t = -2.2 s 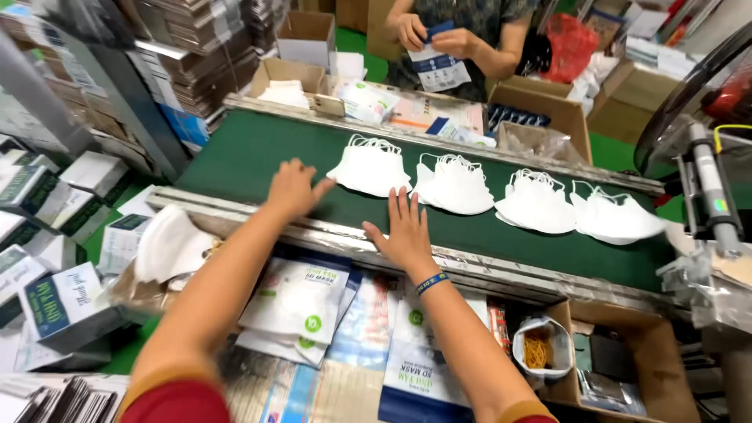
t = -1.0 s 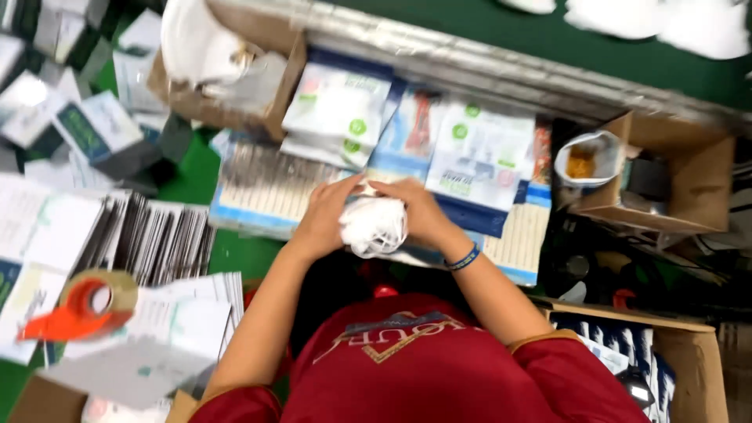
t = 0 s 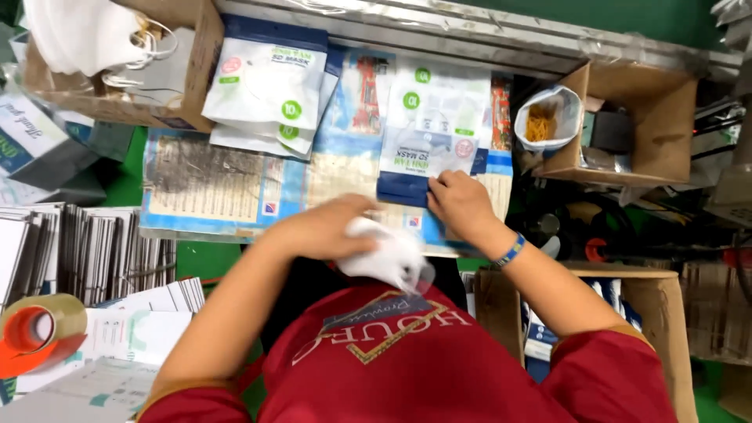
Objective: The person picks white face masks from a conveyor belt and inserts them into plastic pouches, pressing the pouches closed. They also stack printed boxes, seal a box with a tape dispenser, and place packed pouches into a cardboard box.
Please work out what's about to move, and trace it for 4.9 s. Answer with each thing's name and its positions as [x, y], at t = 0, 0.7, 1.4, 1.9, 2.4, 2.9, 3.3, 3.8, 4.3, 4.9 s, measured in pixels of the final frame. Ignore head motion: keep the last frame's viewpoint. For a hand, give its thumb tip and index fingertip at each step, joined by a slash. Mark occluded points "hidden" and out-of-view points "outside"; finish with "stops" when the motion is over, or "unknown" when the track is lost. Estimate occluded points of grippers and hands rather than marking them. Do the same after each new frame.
stack of white face masks: [385, 255] [406, 251] [370, 188] [338, 185] hidden hidden hidden hidden hidden hidden
white and blue mask pouch: [428, 153] [403, 142] [408, 138] [393, 137] [372, 240] [385, 236] [379, 242] [389, 241] [414, 235] [402, 215]
left hand: [371, 245]/[375, 206] [400, 247]/[395, 221] [358, 178]/[366, 155] [343, 176]/[349, 162] [371, 230]/[384, 214] [372, 231]/[366, 229] [369, 238]/[359, 200] [373, 241]/[368, 235] [371, 234]/[368, 228] [368, 236]/[360, 192]
right hand: [430, 192]/[431, 181] [419, 171]/[410, 155] [405, 153]/[391, 143] [359, 194]/[347, 157] [381, 274]/[360, 219] [386, 238]/[376, 218] [382, 229]/[376, 218] [406, 222]/[400, 224] [444, 207]/[445, 207] [451, 174]/[446, 172]

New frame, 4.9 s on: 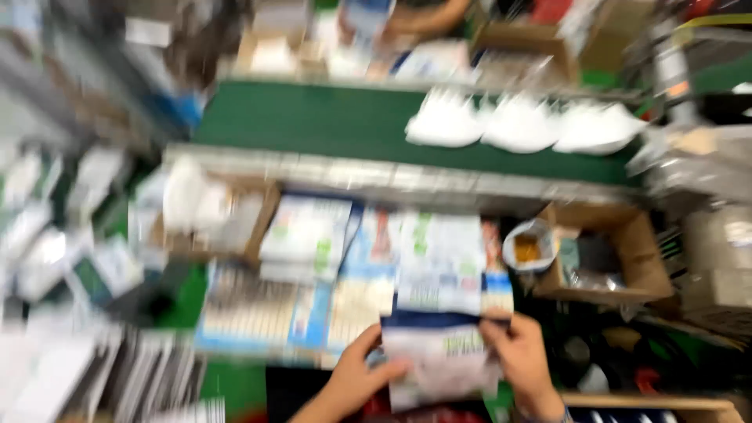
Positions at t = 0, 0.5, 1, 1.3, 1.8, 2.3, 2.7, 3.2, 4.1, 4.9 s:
stack of white face masks: [445, 121] [445, 121] [445, 121] [462, 106] [430, 123] [334, 315] [331, 324] [335, 336] [402, 391] [366, 352]
white and blue mask pouch: [437, 358] [335, 243] [321, 234] stops
white and blue mask pouch: [439, 276] [439, 276] [439, 276] [439, 276] [439, 276] [439, 276] [439, 276] [439, 276] [448, 299] [433, 315]
left hand: [403, 366]/[401, 327] [344, 253]/[339, 226] [382, 184]/[374, 164] [442, 133]/[420, 123] [404, 161]/[401, 138] [342, 328]/[329, 279] [343, 329]/[335, 302] [346, 326]/[340, 301] [398, 379]/[405, 351] [388, 335]/[405, 318]
right hand: [484, 327]/[479, 325] [495, 360]/[489, 334] [459, 157]/[467, 142] [458, 154]/[480, 141] [478, 156]/[447, 155] [362, 336]/[352, 306] [359, 326]/[354, 305] [359, 334]/[350, 312] [454, 347]/[451, 332] [442, 312]/[428, 304]

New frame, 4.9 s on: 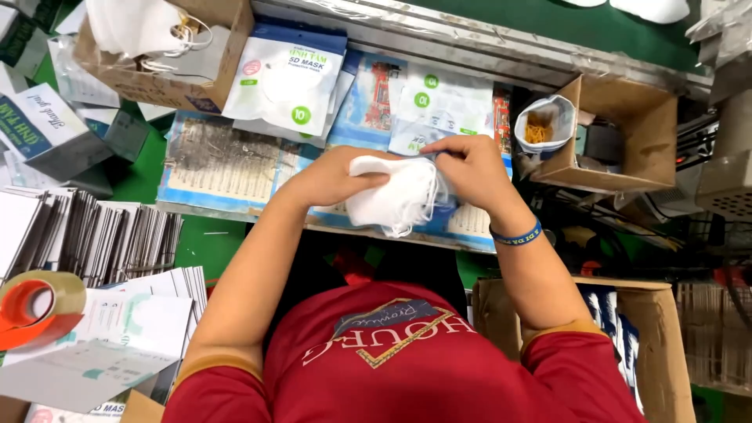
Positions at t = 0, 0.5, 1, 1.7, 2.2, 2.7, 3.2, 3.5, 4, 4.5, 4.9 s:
stack of white face masks: [394, 195] [369, 196] [395, 196] hidden hidden hidden hidden hidden hidden hidden hidden
white and blue mask pouch: [432, 165] [420, 168] [430, 155] [427, 275] [429, 255] [387, 244] [303, 49] [298, 49] [325, 133] [297, 159] [131, 293]
stack of filled mask pouches: [290, 88] [290, 88] [290, 88] [290, 88] [290, 88] [290, 88] [303, 59] [300, 55] [325, 122] [291, 145] [150, 255]
left hand: [387, 185]/[403, 167] [384, 188]/[388, 172] [407, 193]/[412, 181] [410, 286]/[415, 285] [399, 256]/[392, 245] [344, 237]/[338, 230] [297, 60]/[268, 23] [297, 78]/[267, 44] [309, 164]/[260, 73] [284, 184]/[272, 142] [114, 327]/[114, 301]
right hand: [442, 160]/[426, 153] [387, 210]/[382, 177] [425, 204]/[417, 174] [428, 274]/[430, 264] [459, 224]/[457, 220] [433, 219]/[431, 215] [337, 37]/[375, 21] [315, 31]/[308, 44] [343, 152]/[342, 87] [321, 175]/[345, 107] [286, 200]/[243, 179]

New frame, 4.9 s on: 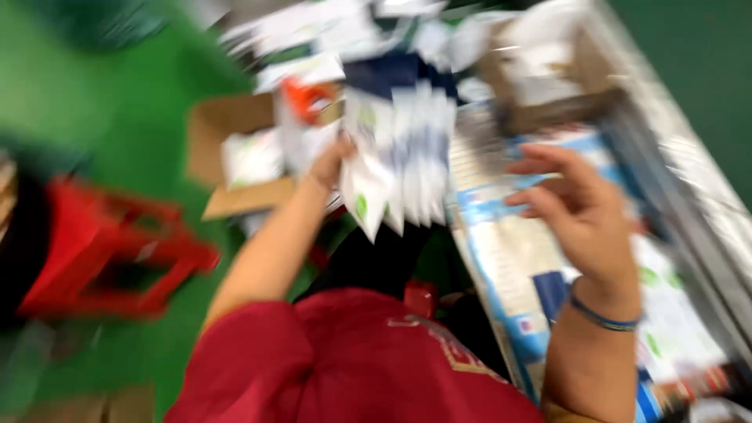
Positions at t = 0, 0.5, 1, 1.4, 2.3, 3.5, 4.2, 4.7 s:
white and blue mask pouch: [370, 147] [218, 160] [260, 145] [226, 142] hidden hidden hidden hidden
stack of filled mask pouches: [397, 143] [225, 160] [262, 147] [226, 142] hidden hidden hidden hidden
orange tape dispenser: [308, 99] [308, 99] [308, 99] [308, 99] [308, 99] [306, 91] [282, 132] [285, 134]
left hand: [348, 150]/[360, 142] [209, 154]/[223, 143] [282, 161]/[273, 127] [229, 162]/[217, 143] [259, 170]/[226, 146] [237, 156]/[233, 144] [238, 134]/[253, 144] [243, 133]/[250, 142]
right hand: [530, 191]/[529, 152] [348, 195]/[341, 167] [325, 167]/[329, 160] [271, 163]/[269, 149] [249, 149]/[257, 123] [297, 79]/[313, 89] [257, 123]/[271, 126] [256, 124]/[268, 126]

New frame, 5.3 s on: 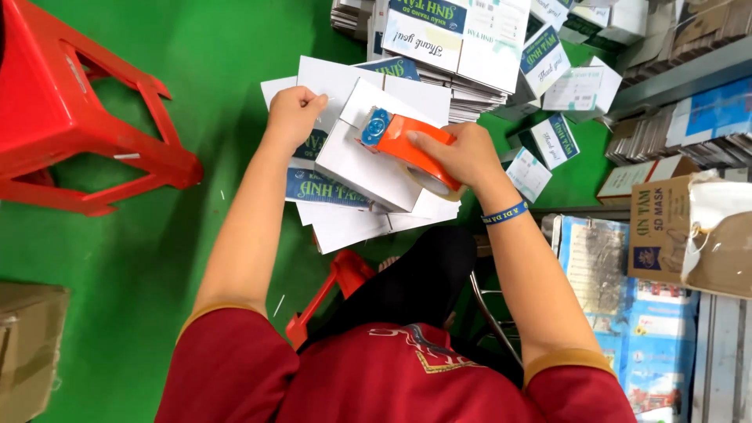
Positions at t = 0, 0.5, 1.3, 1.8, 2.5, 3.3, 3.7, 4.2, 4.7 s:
white printed cardboard box: [376, 150] [381, 156] [396, 149] [403, 147] [383, 161] hidden hidden hidden hidden
orange tape dispenser: [411, 147] [418, 151] [487, 210] [498, 184] [473, 81] stops
white printed cardboard box: [456, 35] [456, 35] [456, 35] [456, 35] [456, 35] [456, 35] outside [443, 62] [409, 61]
left hand: [327, 99]/[319, 108] [335, 121]/[329, 120] [357, 118]/[347, 85] [360, 128]/[358, 92] [325, 129]/[337, 141] [487, 97]/[487, 38] [480, 53]/[479, 47] [402, 35]/outside [360, 96]/[339, 96]
right hand: [415, 142]/[434, 150] [405, 137]/[437, 155] [491, 207]/[494, 214] [500, 172]/[493, 192] [404, 190]/[416, 170] [655, 265]/[652, 242] [618, 353]/[605, 346] [595, 252]/[581, 245] [561, 276]/[548, 265]

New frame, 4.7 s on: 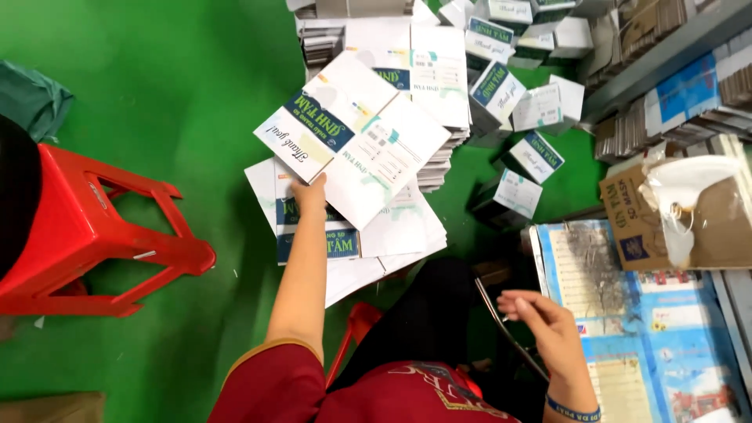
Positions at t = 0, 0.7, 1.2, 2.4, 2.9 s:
white printed cardboard box: [351, 137] [342, 218] [382, 225] [359, 202] [366, 207]
left hand: [322, 172]/[306, 175] [368, 243]/[335, 198] [368, 240]/[378, 196] [318, 217]/[329, 186] [329, 275]/[343, 243]
right hand: [521, 301]/[509, 292] [387, 254]/[377, 224] [403, 211]/[395, 208] [361, 188]/[372, 172] [400, 174]/[394, 177]

